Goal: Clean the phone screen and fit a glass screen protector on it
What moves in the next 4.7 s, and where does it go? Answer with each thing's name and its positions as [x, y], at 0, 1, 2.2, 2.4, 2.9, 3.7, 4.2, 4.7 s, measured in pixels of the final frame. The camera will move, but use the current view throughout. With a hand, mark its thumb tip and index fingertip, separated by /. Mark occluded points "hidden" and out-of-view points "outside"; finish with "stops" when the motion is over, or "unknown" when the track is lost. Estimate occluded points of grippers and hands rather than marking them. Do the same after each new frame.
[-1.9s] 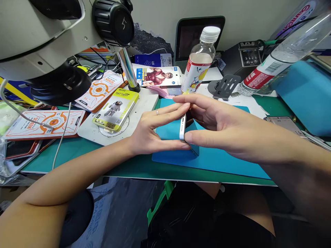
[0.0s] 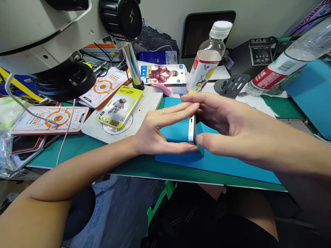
smartphone with black screen: [194, 132] [193, 132] [195, 131] [194, 131] [195, 131] [194, 132] [190, 130] [214, 137]
black-edged glass screen protector: hidden hidden hidden hidden [201, 131] [205, 134] [280, 127] [262, 108]
left hand: [194, 153]/[211, 106] [195, 152]/[209, 106] [197, 150]/[215, 114] [197, 151]/[214, 115] [196, 152]/[215, 116] [196, 152]/[216, 111] [196, 151]/[210, 107] [196, 149]/[210, 107]
right hand: [193, 141]/[179, 92] [195, 140]/[177, 99] unknown

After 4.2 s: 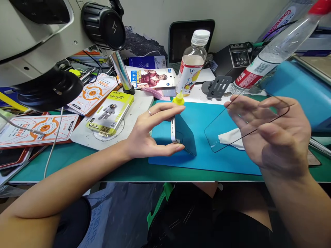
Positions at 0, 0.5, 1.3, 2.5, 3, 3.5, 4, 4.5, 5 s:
smartphone with black screen: [176, 131] [200, 136] [193, 143] [192, 143] [190, 143] [194, 143] [193, 143] stops
black-edged glass screen protector: [247, 124] [233, 107] [217, 118] stops
white cleaning cloth: [232, 138] [232, 138] [232, 138] [232, 140] [203, 151] [178, 139] [184, 153] [201, 148] [188, 136]
left hand: [184, 150]/[192, 108] [185, 149]/[194, 109] [177, 155]/[185, 126] [180, 157]/[183, 128] [178, 158]/[184, 128] [174, 154]/[184, 118] [165, 133]/[175, 128] [176, 151]/[179, 129] [173, 132]/[178, 120]
right hand: [250, 121]/[268, 105] [255, 100]/[259, 84] [236, 126]/[236, 100] [241, 135]/[231, 132] [212, 159]/[199, 149] [163, 175]/[177, 133] [174, 189]/[182, 147] [187, 175]/[199, 140] [167, 160]/[185, 127]

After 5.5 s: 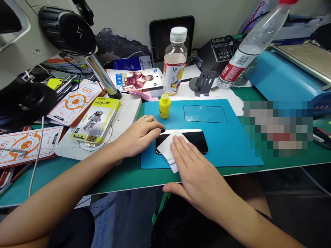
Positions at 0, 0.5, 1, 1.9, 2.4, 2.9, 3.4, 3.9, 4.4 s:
white cleaning cloth: [172, 149] [192, 139] [157, 149] [156, 142] [186, 146] [176, 152] [164, 149] [163, 150] [192, 154]
left hand: [160, 128]/[165, 130] [158, 126]/[163, 128] [152, 125]/[148, 130] [151, 123]/[147, 129] [153, 124]/[148, 130] [151, 124]/[148, 130] [151, 123]/[147, 129] [151, 123]/[147, 130] [152, 125]/[148, 131]
right hand: [161, 187]/[171, 143] [173, 165]/[190, 131] [146, 190]/[156, 142] [134, 179]/[154, 136] [163, 177]/[183, 141] [171, 182]/[172, 153] [158, 175]/[158, 147] [155, 180]/[157, 149] [186, 180]/[187, 149]

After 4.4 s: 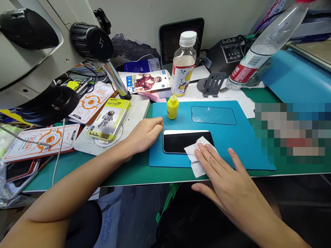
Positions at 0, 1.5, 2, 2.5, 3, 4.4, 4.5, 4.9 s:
white cleaning cloth: [199, 155] [197, 148] [168, 138] [205, 146] [172, 136] [202, 146] [203, 144] [183, 135]
right hand: [193, 179]/[194, 150] [191, 170]/[191, 143] [146, 165]/[161, 133] [189, 174]/[199, 142] [150, 161]/[169, 130] [189, 174]/[196, 142] [191, 170]/[199, 140] [160, 159]/[180, 129]

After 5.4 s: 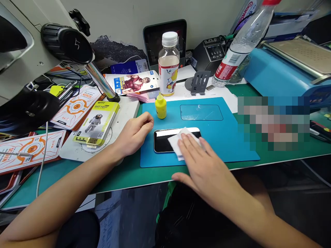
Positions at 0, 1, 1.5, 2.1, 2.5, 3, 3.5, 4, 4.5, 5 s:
small yellow squeeze bottle: [161, 107] [161, 107] [171, 105] [202, 128] [199, 131] [199, 133] [199, 132] [200, 133] [199, 133] [210, 129]
left hand: [151, 123]/[150, 129] [154, 125]/[152, 126] [151, 124]/[148, 127] [152, 126]/[153, 128] [151, 124]/[153, 128] [151, 123]/[152, 128] [151, 123]/[152, 129] [161, 133]/[159, 129] [170, 153]/[167, 129] [169, 157]/[168, 129]
right hand: [169, 175]/[177, 140] [193, 128]/[190, 112] [167, 114]/[167, 105] [198, 135]/[196, 121] [197, 137]/[192, 123] [196, 138]/[191, 126] [197, 138]/[192, 123] [196, 138]/[191, 125] [196, 138]/[190, 127] [207, 134]/[203, 119]

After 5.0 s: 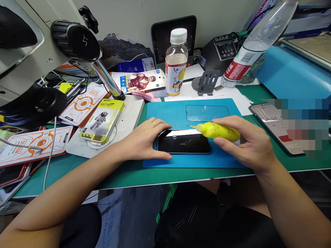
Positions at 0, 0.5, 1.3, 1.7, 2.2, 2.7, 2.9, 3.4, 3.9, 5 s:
white cleaning cloth: hidden hidden hidden hidden hidden hidden [245, 152] [245, 152] [245, 152] [250, 140]
small yellow squeeze bottle: [218, 132] [227, 138] [228, 139] [227, 138] [227, 139] [229, 137] [232, 133] [180, 107] [173, 107] [173, 107]
right hand: [214, 137]/[211, 122] [224, 143]/[220, 128] [222, 143]/[220, 125] [222, 143]/[217, 126] [222, 143]/[216, 129] [223, 142]/[223, 122] [226, 139]/[226, 118] [179, 114]/[178, 102] [195, 119]/[194, 101] [255, 137]/[257, 137]

